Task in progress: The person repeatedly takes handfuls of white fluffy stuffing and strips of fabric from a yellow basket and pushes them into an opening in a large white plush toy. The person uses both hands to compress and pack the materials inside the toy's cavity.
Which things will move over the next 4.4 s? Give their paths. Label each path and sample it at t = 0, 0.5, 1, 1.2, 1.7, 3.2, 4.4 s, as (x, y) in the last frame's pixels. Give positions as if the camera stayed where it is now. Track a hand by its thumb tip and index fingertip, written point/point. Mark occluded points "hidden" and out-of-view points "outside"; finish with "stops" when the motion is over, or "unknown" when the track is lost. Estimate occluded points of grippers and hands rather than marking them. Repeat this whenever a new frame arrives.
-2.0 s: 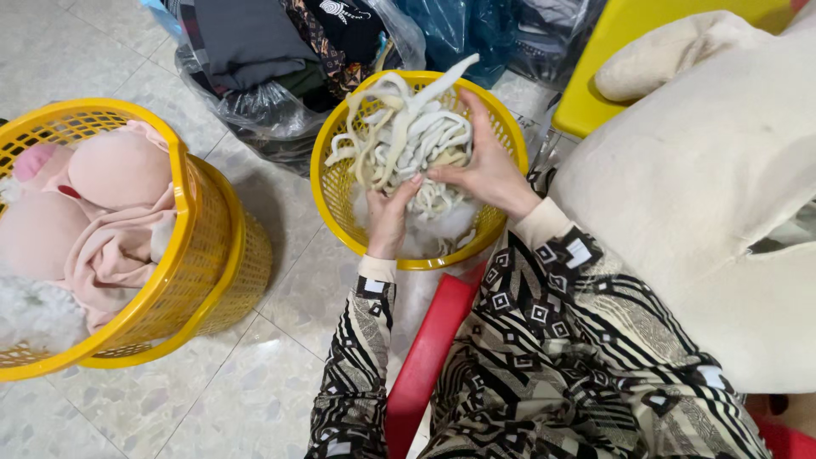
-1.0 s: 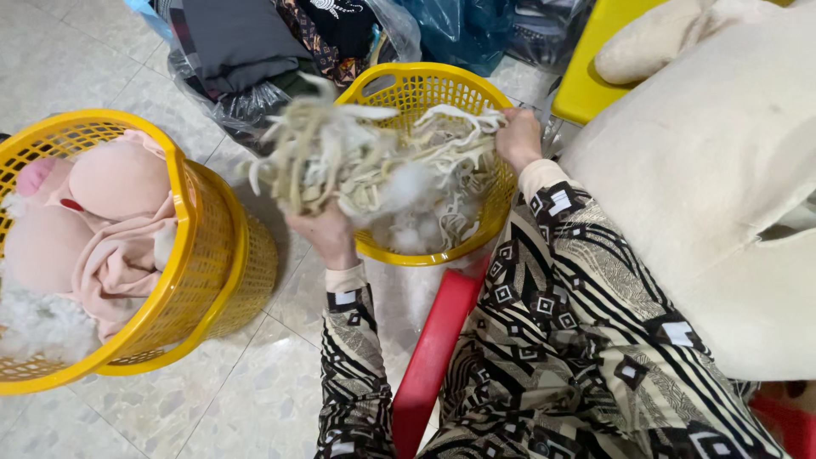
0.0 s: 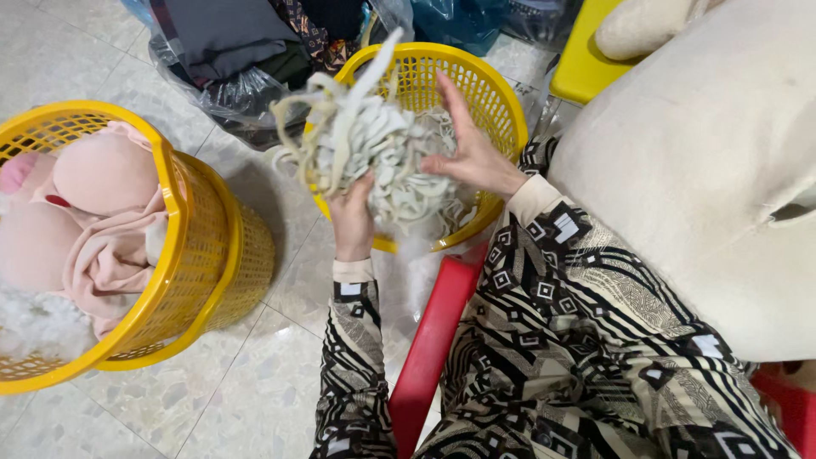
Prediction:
tangle of white and cream fabric strips with fluff: (376, 153) (416, 122) (424, 142) (434, 132) (467, 119) (475, 122) (459, 137)
left hand: (370, 175)/(360, 154) (405, 163)/(375, 127) (355, 123)/(365, 124) (287, 123)/(301, 121) (373, 112)/(350, 85) (420, 153)/(382, 108) (270, 95)/(301, 102)
right hand: (418, 166)/(443, 70) (431, 158)/(431, 121) (449, 161)/(450, 138) (459, 153)/(460, 134) (470, 149)/(479, 124) (479, 153)/(487, 130) (476, 158)/(483, 136)

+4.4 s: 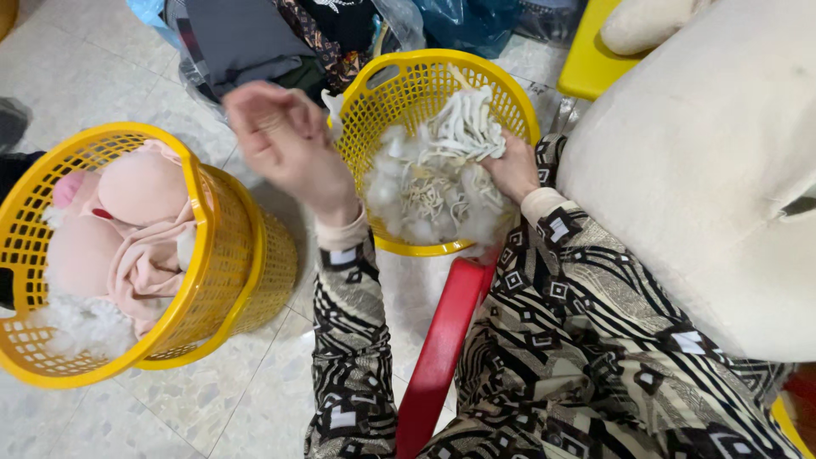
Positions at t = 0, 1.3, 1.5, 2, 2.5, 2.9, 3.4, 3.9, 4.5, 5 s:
tangle of white and cream fabric strips with fluff: (462, 138) (401, 126) (407, 141) (438, 153) (425, 170) (407, 175) (403, 174) (397, 181) (397, 179) (361, 181)
left hand: (272, 108)/(300, 113) (422, 150)/(412, 136) (427, 157)/(419, 148) (425, 185)/(417, 168) (395, 207)/(389, 200) (382, 207)/(374, 208) (379, 192)/(363, 171) (398, 185)/(384, 162) (367, 174)/(381, 163) (364, 184)/(359, 171)
right hand: (479, 157)/(485, 136) (412, 159)/(414, 121) (428, 144)/(424, 135) (463, 115)/(463, 109) (556, 16)/(564, 34) (537, 17)/(536, 36) (487, 116)/(469, 85) (430, 182)/(424, 166) (451, 155)/(452, 151) (469, 147)/(473, 112)

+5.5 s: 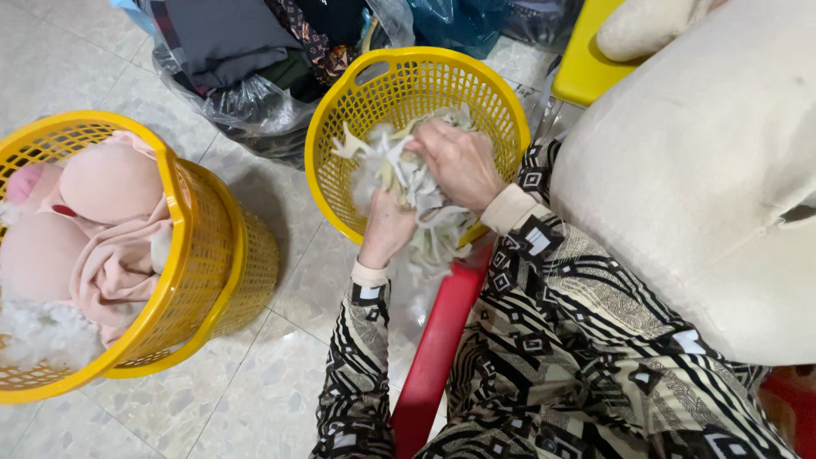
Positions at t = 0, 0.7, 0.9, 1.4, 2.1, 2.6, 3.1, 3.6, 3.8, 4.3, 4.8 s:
tangle of white and cream fabric strips with fluff: (411, 185) (435, 225) (398, 237) (387, 181) (414, 160) (433, 150) (407, 176) (387, 164) (413, 156) (421, 161) (395, 158)
left hand: (429, 199)/(420, 175) (409, 242)/(421, 205) (378, 233)/(377, 211) (396, 182)/(371, 165) (421, 160)/(418, 135) (393, 171)/(389, 161) (382, 190)/(370, 183) (364, 160)/(388, 144) (383, 164)/(417, 147) (423, 181)/(385, 143) (328, 137)/(332, 133)
right hand: (407, 146)/(420, 140) (487, 66)/(493, 68) (468, 84)/(480, 87) (453, 137)/(429, 110) (436, 186)/(442, 112) (493, 68)/(490, 61) (481, 12)/outside (425, 198)/(422, 125) (425, 191)/(425, 125) (456, 167)/(444, 143) (481, 154)/(464, 139)

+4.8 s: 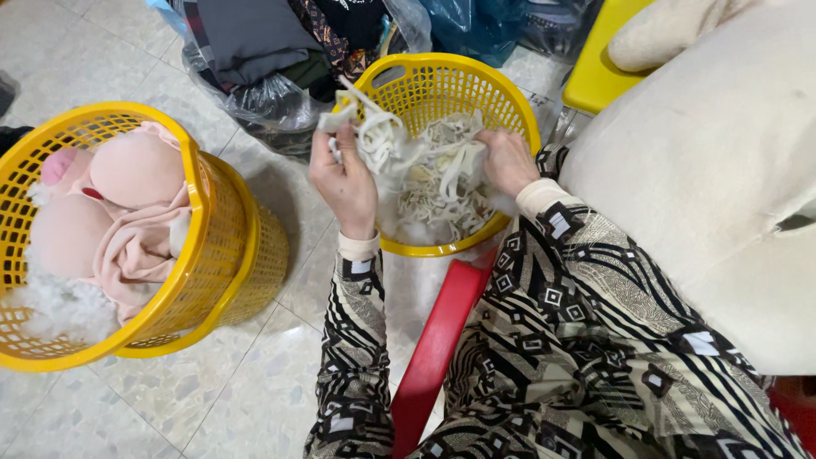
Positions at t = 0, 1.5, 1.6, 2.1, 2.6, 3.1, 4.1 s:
tangle of white and cream fabric strips with fluff: (408, 150) (435, 153) (436, 153) (461, 174) stops
large white plush toy: (711, 181) (711, 181) (711, 181) (711, 181) (711, 181) (791, 185) (802, 171)
left hand: (346, 125)/(350, 122) (346, 85)/(347, 81) (354, 90)/(351, 85) (396, 132)/(376, 113) (567, 147)/(572, 116) (768, 163)/(776, 140) (726, 134)/(719, 135)
right hand: (491, 153)/(475, 138) (502, 129)/(505, 122) (496, 127)/(498, 118) (484, 126)/(523, 72) (685, 187)/(715, 146) (802, 229)/outside outside

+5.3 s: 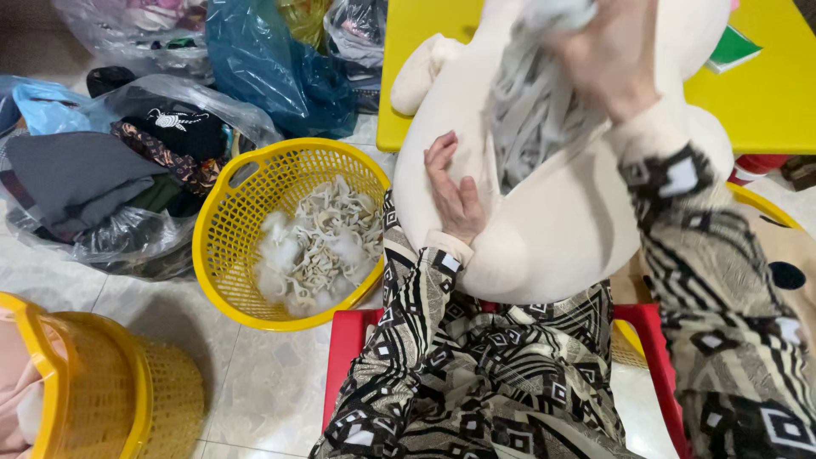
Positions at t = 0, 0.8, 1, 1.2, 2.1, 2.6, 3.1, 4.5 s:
large white plush toy: (548, 153) (545, 148) (539, 155) (528, 141) (519, 140) (523, 147) (518, 144) (499, 174)
bunch of pale grey fabric strips: (542, 96) (541, 126) (494, 164) (464, 182) (441, 165) (457, 137) (487, 131) (458, 127)
left hand: (464, 172)/(449, 139) (513, 185)/(526, 119) (473, 185)/(486, 161) (460, 222)/(451, 194) (408, 198)/(393, 172) (459, 165)/(418, 97) (473, 174)/(469, 90) (156, 293)/(167, 305)
right hand: (527, 61)/(535, 39) (536, 202)/(598, 117) (484, 211)/(504, 108) (473, 180)/(466, 130) (479, 187)/(479, 116) (497, 116)/(496, 110) (487, 188)/(523, 78) (509, 139)/(504, 123)

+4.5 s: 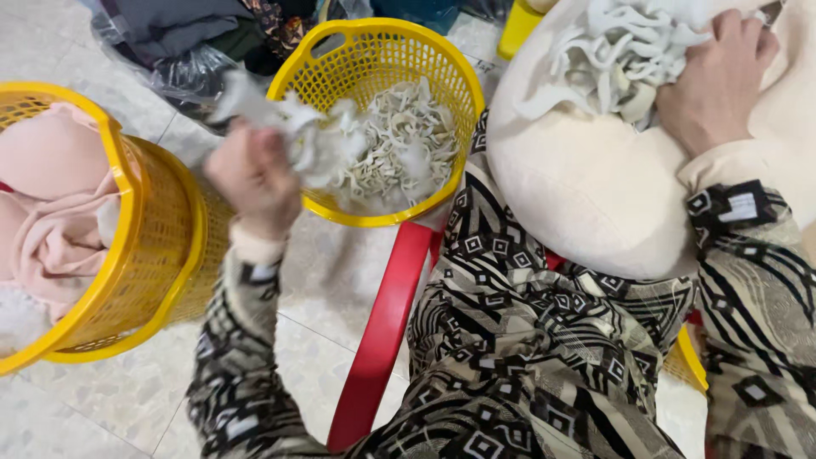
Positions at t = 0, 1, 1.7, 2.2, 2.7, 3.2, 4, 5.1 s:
large white plush toy: (644, 128) (697, 98) (750, 77) (768, 77) (737, 88) (711, 107) (676, 115) (733, 88)
bunch of pale grey fabric strips: (622, 54) (641, 48) (701, 43) (724, 65) (795, 91) (748, 80) (733, 85) (701, 48)
small tuft of stuffing and strips: hidden hidden hidden hidden hidden hidden (714, 21) (641, 23)
left hand: (275, 130)/(276, 149) (483, 143)/(451, 40) (677, 145)/outside (674, 154)/outside (724, 129)/(793, 60) (684, 124)/(735, 73) (430, 222)/(411, 165) (642, 89)/(657, 74)
right hand: (681, 87)/(685, 63) (663, 111)/outside (730, 64)/(756, 2) (672, 85)/(742, 36) outside outside (417, 153)/(406, 78) (625, 132)/(682, 9)

